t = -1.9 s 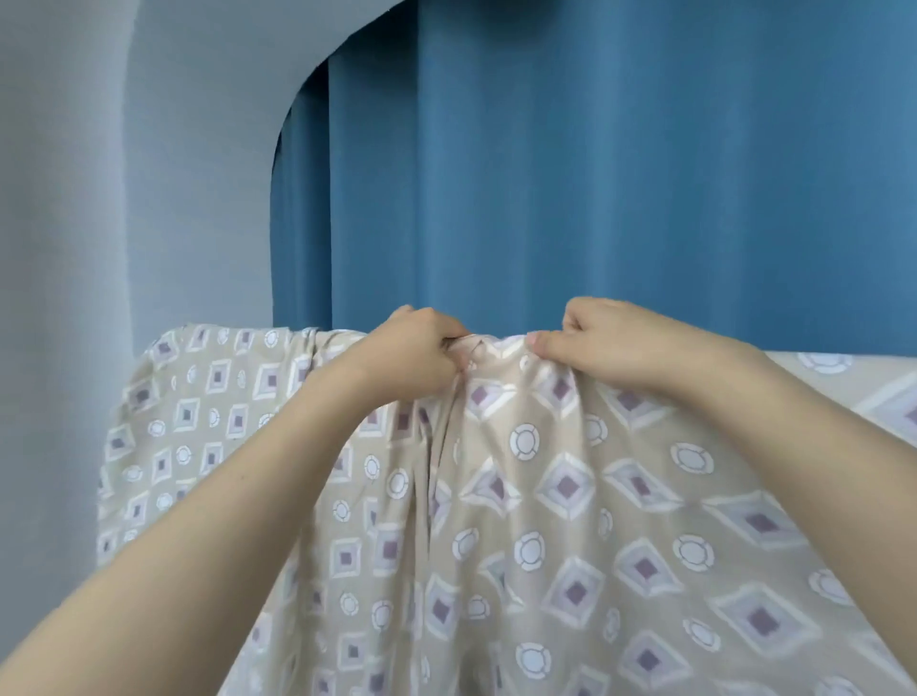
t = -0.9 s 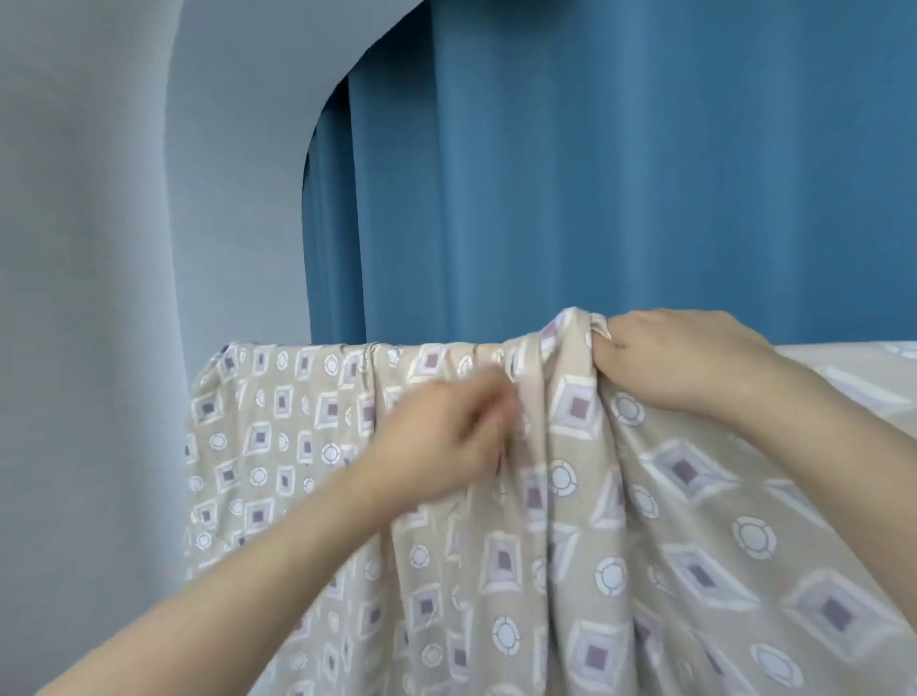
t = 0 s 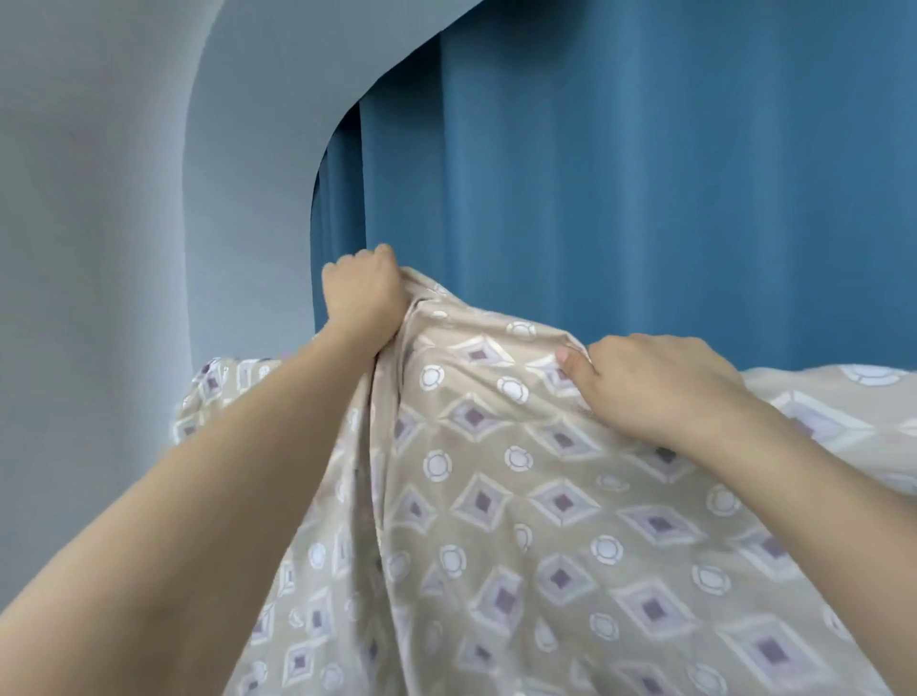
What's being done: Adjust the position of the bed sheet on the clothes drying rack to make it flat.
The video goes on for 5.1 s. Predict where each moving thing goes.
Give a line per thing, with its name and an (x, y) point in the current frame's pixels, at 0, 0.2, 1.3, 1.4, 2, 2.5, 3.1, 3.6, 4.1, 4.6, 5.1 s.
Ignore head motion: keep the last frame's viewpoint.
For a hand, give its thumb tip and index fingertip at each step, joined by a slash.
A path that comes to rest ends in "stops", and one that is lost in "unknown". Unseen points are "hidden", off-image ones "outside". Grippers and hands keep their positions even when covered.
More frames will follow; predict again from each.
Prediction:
beige patterned bed sheet: (523, 524) (524, 539) (528, 552) (522, 551) (522, 449) (515, 509) (531, 486) (551, 509) (555, 538) (419, 512) (315, 461)
left hand: (386, 275)/(381, 275) (522, 360)/(520, 373) (483, 391)/(468, 363) (485, 403)/(466, 391) (446, 226)/(436, 248) (462, 357)/(457, 372) (436, 309)/(419, 322) (370, 308)/(384, 296) (423, 338)/(419, 353) (247, 377)/(245, 385) (235, 367)/(255, 376)
right hand: (559, 340)/(605, 390) (583, 334)/(626, 390) (612, 340)/(596, 337) (576, 363)/(554, 329) (556, 279)/(557, 278) (521, 377)/(538, 410) (546, 273)/(559, 280) (522, 322)/(538, 332) (495, 361)/(521, 383) (333, 376)/(353, 367) (265, 394)/(290, 389)

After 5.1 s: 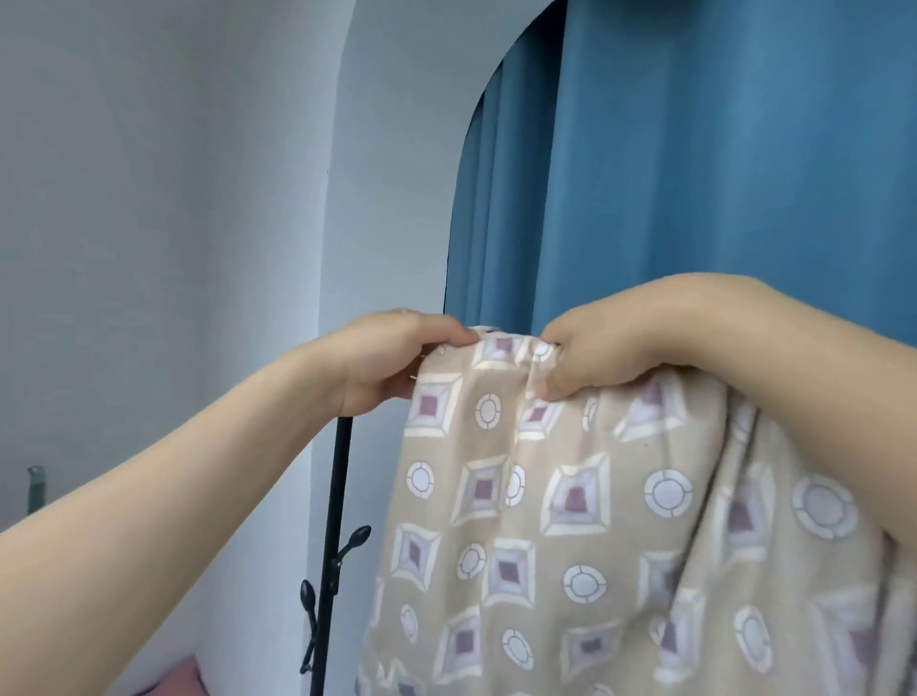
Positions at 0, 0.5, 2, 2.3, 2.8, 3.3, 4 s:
beige patterned bed sheet: (616, 531) (540, 460) (486, 491) (483, 486) (472, 475) (380, 412) (417, 481)
left hand: (469, 344)/(481, 359) (503, 285)/(545, 248) (598, 284)/(585, 285) (542, 257)/(576, 243) (601, 228)/(626, 198) (392, 388)/(458, 329) (487, 134)/(470, 172)
right hand: (535, 401)/(558, 394) (525, 390)/(554, 381) (547, 327)/(537, 265) (536, 212)/(561, 172) (457, 171)/(437, 190) (383, 27)/(365, 93) (451, 215)/(547, 85)

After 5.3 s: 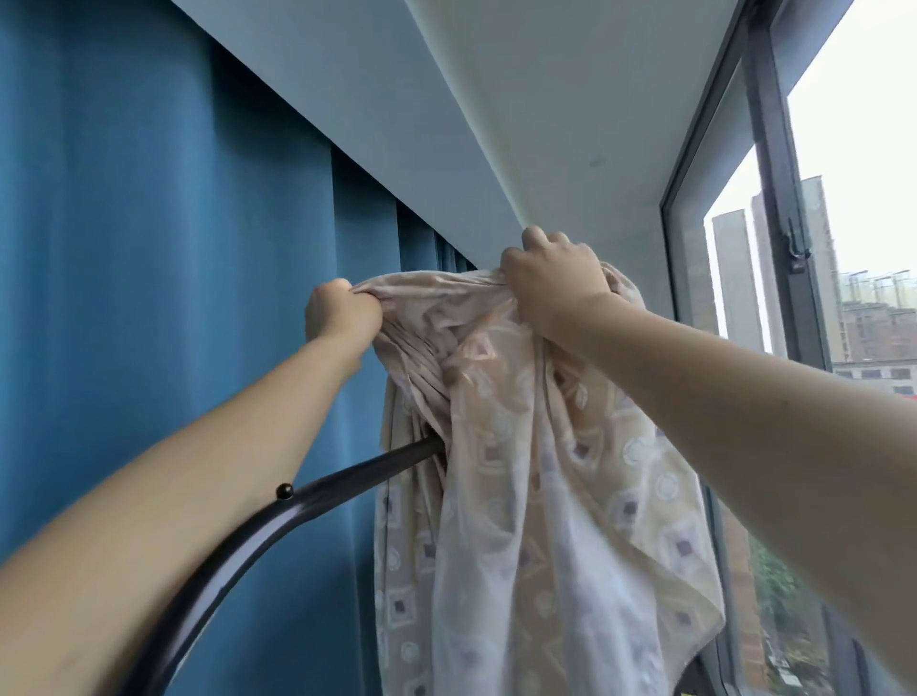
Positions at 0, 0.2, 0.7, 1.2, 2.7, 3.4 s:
beige patterned bed sheet: (537, 488) (533, 484) (532, 554) (472, 579) (450, 648) outside
left hand: (358, 308)/(365, 310) (411, 325)/(412, 315) (428, 432)/(399, 451) (414, 451)/(399, 449) (288, 467)/(263, 490) (268, 476)/(268, 522)
right hand: (534, 283)/(524, 269) (548, 301)/(547, 307) (443, 426)/(497, 421) (471, 485)/(479, 460) (455, 449)/(468, 448) (407, 509)/(417, 463)

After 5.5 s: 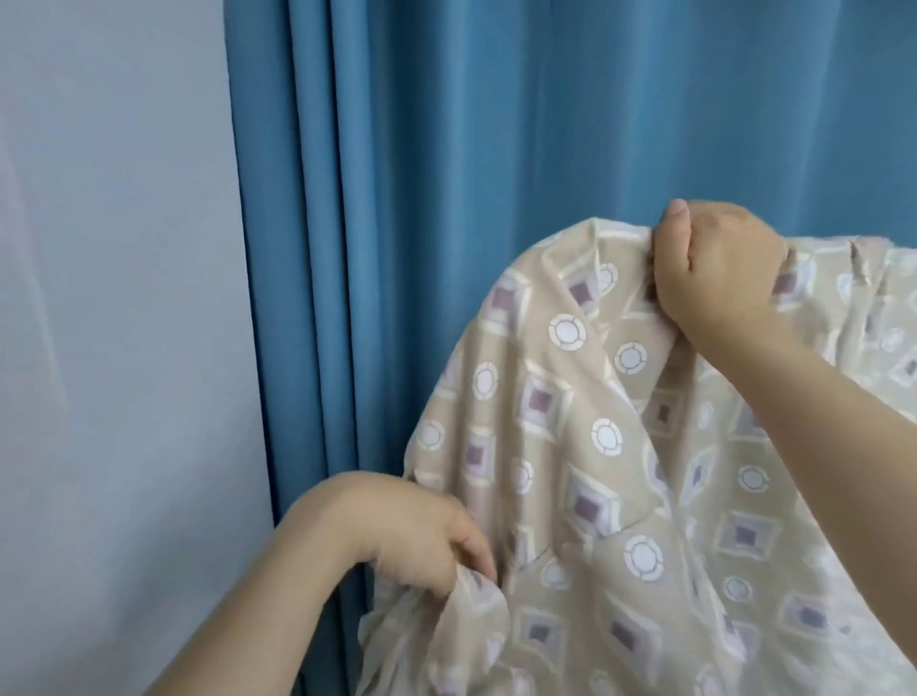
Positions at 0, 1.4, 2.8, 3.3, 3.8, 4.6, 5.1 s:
beige patterned bed sheet: (630, 474) (843, 467) outside outside (915, 463) (726, 473) (683, 498)
left hand: (468, 588)/(493, 592) (638, 231)/(638, 239) (887, 242)/(869, 267) outside (817, 402)/(816, 409) (534, 358)/(505, 409) (468, 463)/(435, 539)
right hand: (682, 207)/(689, 257) (824, 292)/(842, 238) outside outside (914, 240)/(909, 272) (613, 198)/(652, 261) (605, 215)/(627, 259)

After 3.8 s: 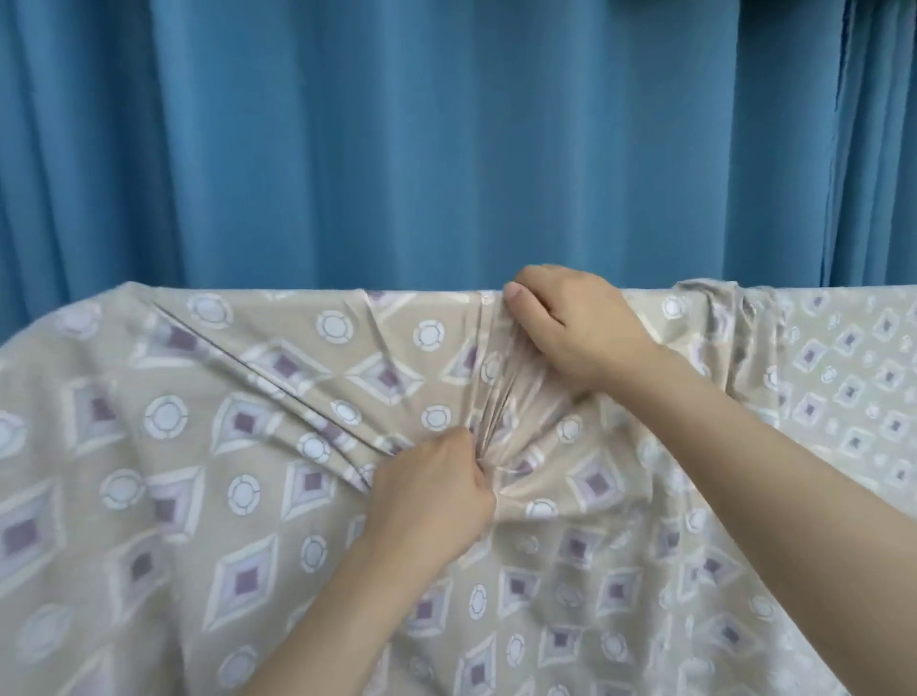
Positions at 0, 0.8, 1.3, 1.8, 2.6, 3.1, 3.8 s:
beige patterned bed sheet: (530, 509) (199, 557) (200, 584) (221, 566) (466, 467) (563, 456) (700, 447)
left hand: (465, 448)/(463, 456) outside outside (66, 343)/(84, 313) (431, 260)/(401, 310) (530, 261)/(501, 290) (690, 334)/(686, 342)
right hand: (510, 284)/(531, 313) (106, 259)/(177, 321) (136, 275)/(189, 317) (157, 278)/(206, 313) (540, 261)/(568, 313) (672, 240)/(658, 286) (810, 291)/(786, 308)

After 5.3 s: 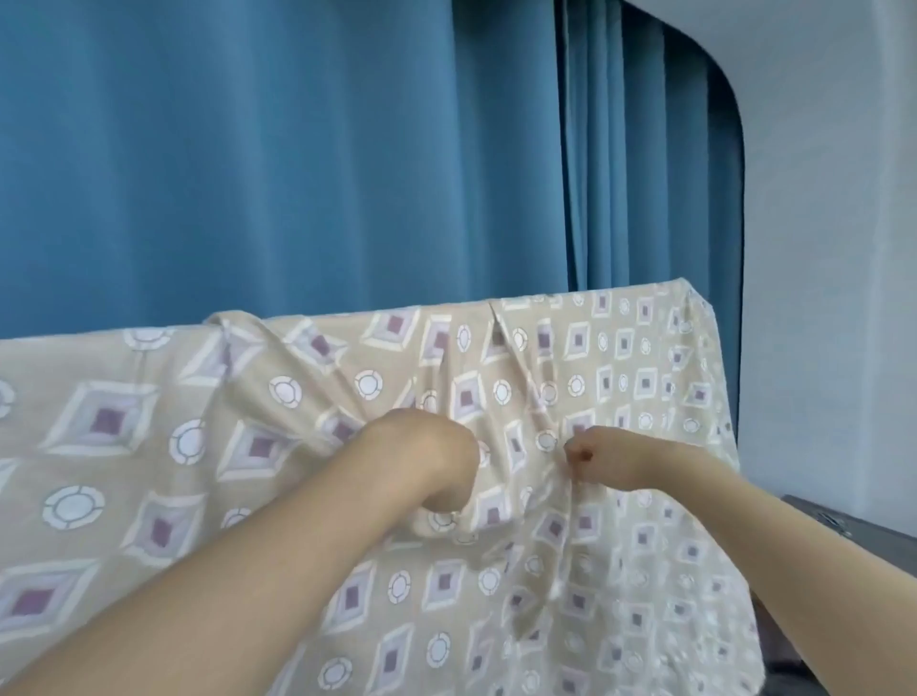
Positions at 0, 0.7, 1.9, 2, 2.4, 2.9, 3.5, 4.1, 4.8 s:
beige patterned bed sheet: (458, 531) (554, 430) (657, 395) (664, 391) (675, 397) (683, 427) (643, 415) (624, 451) (626, 470)
left hand: (443, 462)/(444, 479) (590, 287)/(558, 302) (689, 277)/(683, 292) (695, 272)/(686, 288) (726, 293)/(706, 308) (737, 334)/(731, 326) (729, 398)/(718, 386) (753, 462)/(702, 457) (770, 467)/(731, 474)
right hand: (577, 468)/(579, 476) (661, 322)/(659, 291) (713, 309)/(716, 325) (725, 288)/(730, 302) (716, 340)/(692, 331) (725, 413)/(704, 412) (763, 446)/(753, 452) (775, 510)/(756, 516) (786, 547)/(776, 553)

